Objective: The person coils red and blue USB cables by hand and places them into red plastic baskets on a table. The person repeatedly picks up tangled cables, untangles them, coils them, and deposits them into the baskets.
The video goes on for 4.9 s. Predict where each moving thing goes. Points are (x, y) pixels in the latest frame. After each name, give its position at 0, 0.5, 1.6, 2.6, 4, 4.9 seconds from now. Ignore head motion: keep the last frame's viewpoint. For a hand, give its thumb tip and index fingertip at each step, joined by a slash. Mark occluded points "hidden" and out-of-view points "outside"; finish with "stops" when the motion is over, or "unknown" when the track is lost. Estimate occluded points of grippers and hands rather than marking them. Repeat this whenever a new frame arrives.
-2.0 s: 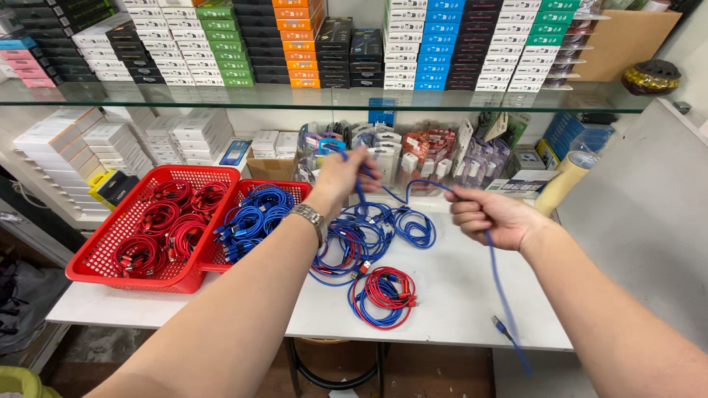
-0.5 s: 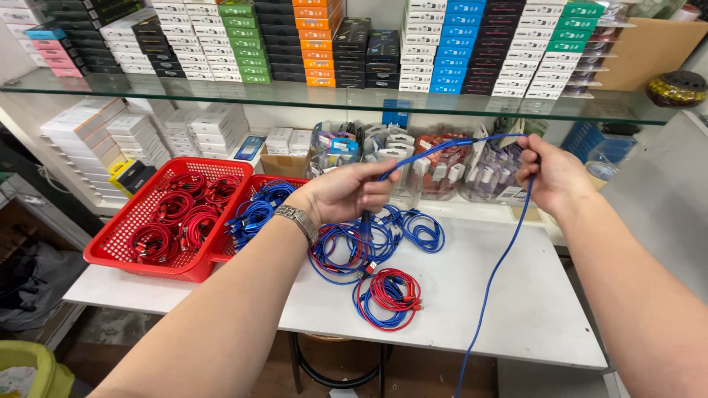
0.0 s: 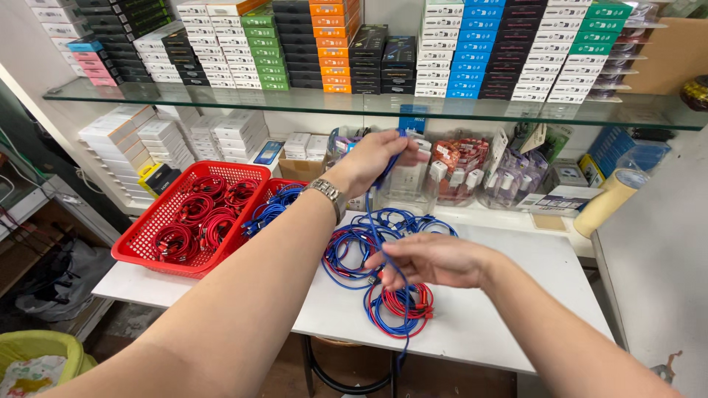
blue USB cable: (374, 221) (449, 175) (419, 216) (444, 203) (400, 178) (405, 205)
left hand: (408, 138)/(418, 148) (441, 148)/(457, 168) (419, 180)/(416, 191) (442, 185)/(438, 212) (411, 150)/(422, 159) (407, 196)/(407, 206)
right hand: (389, 243)/(376, 262) (484, 181)/(488, 189) (434, 209)/(424, 226) (505, 187)/(497, 198) (403, 225)/(400, 227) (420, 190)/(417, 192)

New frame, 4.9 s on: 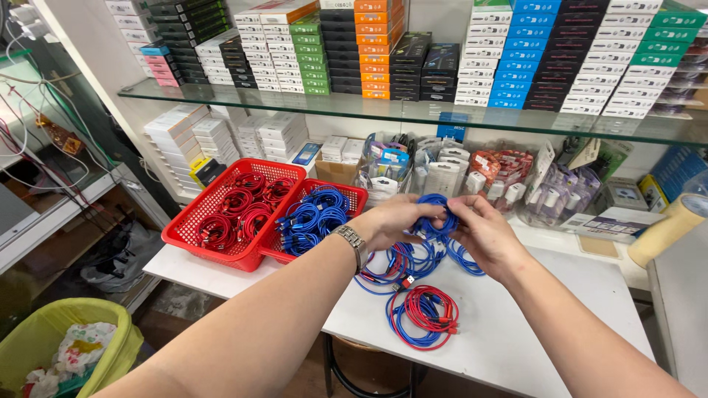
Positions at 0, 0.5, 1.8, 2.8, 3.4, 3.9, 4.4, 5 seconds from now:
blue USB cable: (435, 216) (425, 217) (321, 220) (302, 235) stops
red multi-head USB cable: (429, 311) (429, 311) (429, 311) (429, 311) (429, 311) (424, 314) (418, 258) (408, 215)
left hand: (437, 206)/(436, 216) (418, 211)/(410, 206) (308, 226)/(306, 215) (288, 236)/(286, 225) (361, 215)/(360, 213) (411, 252)/(409, 254) (412, 251)/(409, 259) (392, 197)/(393, 202)
right hand: (451, 201)/(448, 204) (436, 208)/(441, 200) (338, 222)/(338, 213) (314, 234)/(316, 228) (378, 224)/(379, 228) (445, 301)/(444, 289) (437, 240)/(433, 241) (468, 198)/(475, 190)

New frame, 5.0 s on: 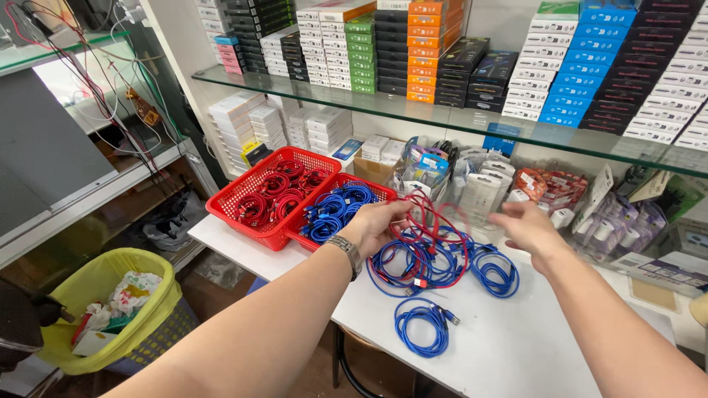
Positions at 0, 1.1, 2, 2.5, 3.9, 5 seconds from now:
red multi-head USB cable: (426, 224) (481, 221) (499, 208) (445, 218) (484, 301) (557, 199)
left hand: (410, 203)/(412, 209) (356, 215)/(356, 224) (380, 192)/(374, 183) (418, 208)/(425, 221) (340, 185)/(351, 185) (453, 184)/(450, 203)
right hand: (490, 216)/(501, 208) (578, 177)/(565, 183) (520, 211)/(509, 220) (527, 207)/(531, 209) (625, 330)/(647, 339) (602, 213)/(586, 221)

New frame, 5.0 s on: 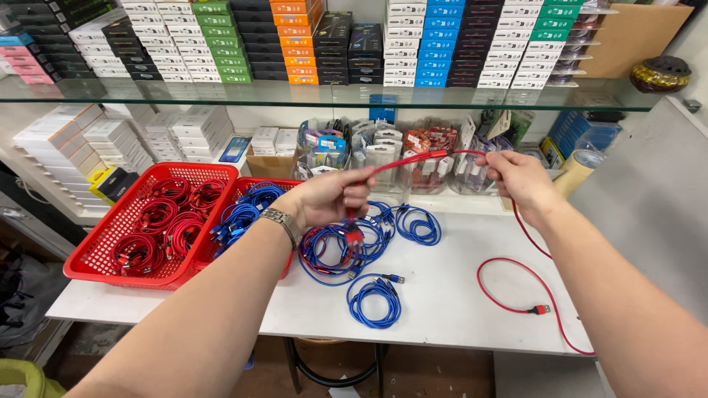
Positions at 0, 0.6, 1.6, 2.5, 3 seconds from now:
red multi-head USB cable: (454, 153) (407, 233) (434, 177) (340, 148) (354, 183)
left hand: (370, 162)/(373, 181) (356, 181)/(360, 193) (371, 145)/(365, 144) (305, 132)/(290, 141) (347, 136)/(360, 141)
right hand: (488, 156)/(478, 166) (387, 219)/(375, 231) (473, 189)/(462, 199) (542, 225)/(546, 207) (358, 232)/(340, 244)

